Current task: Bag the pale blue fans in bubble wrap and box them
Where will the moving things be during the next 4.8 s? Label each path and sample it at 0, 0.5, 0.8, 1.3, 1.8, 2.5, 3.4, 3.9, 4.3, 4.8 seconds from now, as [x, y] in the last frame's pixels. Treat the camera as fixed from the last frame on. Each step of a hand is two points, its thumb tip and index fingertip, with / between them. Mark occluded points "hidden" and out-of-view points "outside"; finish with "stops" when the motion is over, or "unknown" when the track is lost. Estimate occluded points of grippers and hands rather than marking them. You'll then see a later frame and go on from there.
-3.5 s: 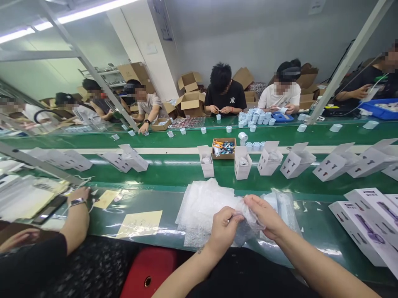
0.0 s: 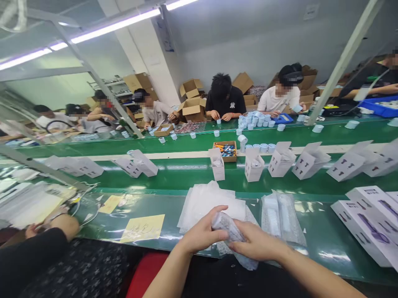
pale blue fan in bubble bag: [234, 238] [249, 212] [263, 194] [271, 201] [267, 204] [263, 207] stops
second pale blue fan in bubble bag: [271, 216] [276, 217] [277, 216] [283, 206] [280, 208] stops
bubble wrap bag: hidden hidden hidden hidden hidden [223, 232] [212, 184] [233, 181] [226, 196] [226, 207]
left hand: [231, 236]/[229, 210] [236, 216]/[230, 214] [248, 197]/[245, 200] unknown
right hand: [233, 246]/[222, 231] [265, 209]/[267, 195] [273, 224]/[273, 203] [277, 216]/[276, 204] [273, 232]/[262, 220] [238, 239]/[225, 222] [222, 173]/[224, 168] [246, 161]/[245, 162] [232, 182]/[229, 182] [242, 188]/[246, 189]

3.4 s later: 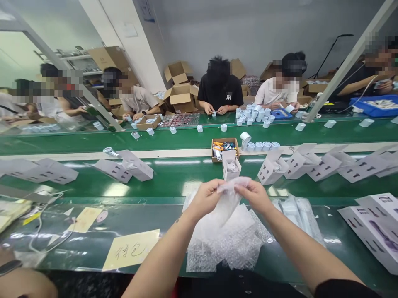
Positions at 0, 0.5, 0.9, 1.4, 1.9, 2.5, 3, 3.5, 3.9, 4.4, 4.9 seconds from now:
bubble wrap bag: [228, 201] [253, 195] [245, 215] [245, 227] [239, 225] [235, 229] [256, 211] [257, 221] [259, 223] [256, 252] [260, 248]
bubble wrap bag: hidden hidden hidden hidden hidden hidden [226, 217] [226, 217] [211, 207] [228, 210] [228, 210]
left hand: [220, 186]/[223, 186] [241, 228]/[239, 226] [255, 238]/[234, 207] [229, 234]/[223, 234] [217, 224]/[212, 220] [221, 235]/[216, 225] [215, 241]/[219, 224] [235, 223]/[230, 219] [205, 215]/[201, 220] [242, 239]/[234, 227] [244, 240]/[238, 245]
right hand: [240, 185]/[237, 177] [272, 172]/[267, 171] [255, 200]/[247, 195] [261, 202]/[262, 201] [254, 203]/[253, 205] [250, 225]/[254, 223] [272, 204]/[272, 203] [281, 205]/[273, 207] [273, 216]/[268, 211] [274, 236]/[263, 234] [293, 262]/[272, 243]

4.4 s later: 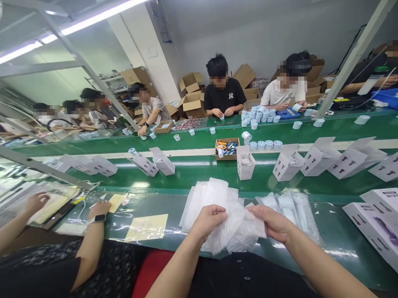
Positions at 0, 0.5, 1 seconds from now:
bubble wrap bag: [236, 227] [239, 223] [241, 198]
left hand: [226, 216]/[222, 209] [225, 215]/[222, 221] [235, 221]/[234, 219]
right hand: [251, 213]/[245, 214] [263, 233]/[251, 221] [250, 183]/[243, 183]

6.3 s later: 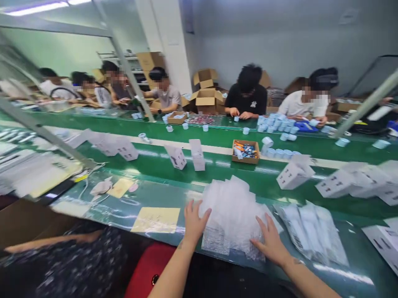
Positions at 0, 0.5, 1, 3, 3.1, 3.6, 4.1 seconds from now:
pale blue fan in bubble bag: [294, 229] [294, 229] [294, 229] [166, 157] [172, 153] [184, 157] [184, 165]
open white fan box: [176, 156] [176, 156] [176, 156] [184, 167] stops
stack of bubble wrap bags: [231, 217] [221, 216] [227, 218] stops
left hand: [206, 211]/[201, 202] [212, 214]/[210, 210] [249, 239]/[249, 225] [154, 155]/[152, 156] [163, 148]/[161, 149] [176, 159]/[181, 160] [180, 161]/[186, 158]
right hand: [253, 239]/[258, 220] [258, 227]/[261, 215] [283, 220]/[276, 205] [187, 156]/[184, 156] [188, 161]/[185, 159] [184, 169]/[183, 158] [183, 171]/[180, 159]

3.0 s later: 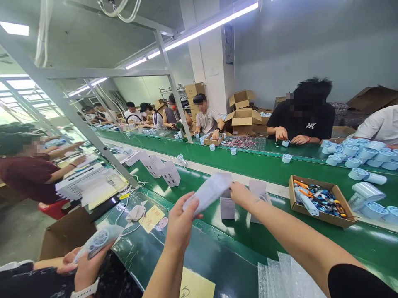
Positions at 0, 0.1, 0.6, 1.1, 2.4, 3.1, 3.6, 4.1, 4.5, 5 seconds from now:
pale blue fan in bubble bag: [208, 193] [216, 188] [229, 193] [226, 202] hidden hidden hidden hidden hidden hidden
open white fan box: [228, 206] [227, 210] [229, 213] [227, 214] [232, 195] [315, 214] [331, 215] stops
open white fan box: [259, 199] [259, 199] [259, 199] [259, 199] [304, 214] [392, 251] outside stops
stack of bubble wrap bags: [283, 280] [283, 280] [283, 280] [283, 280] [283, 280] [283, 280] [283, 280] outside outside outside
left hand: [200, 201]/[196, 196] [209, 188]/[206, 185] [225, 206]/[232, 206] [227, 202]/[234, 198] [235, 203]/[232, 209] [340, 232]/[337, 232] [389, 282]/[372, 263] outside outside outside
right hand: [232, 192]/[228, 190] [233, 199]/[229, 195] [229, 212]/[227, 194] [227, 216]/[224, 195] [333, 231]/[332, 233] outside outside unknown

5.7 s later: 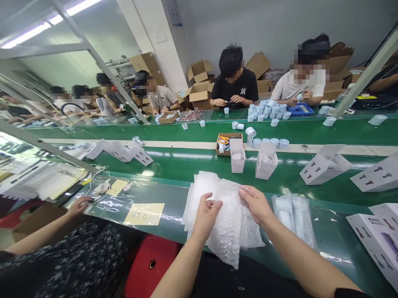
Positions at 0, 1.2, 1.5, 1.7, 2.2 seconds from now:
right hand: [239, 187]/[237, 187] [300, 255]/[291, 247] outside outside [272, 223]/[271, 205]

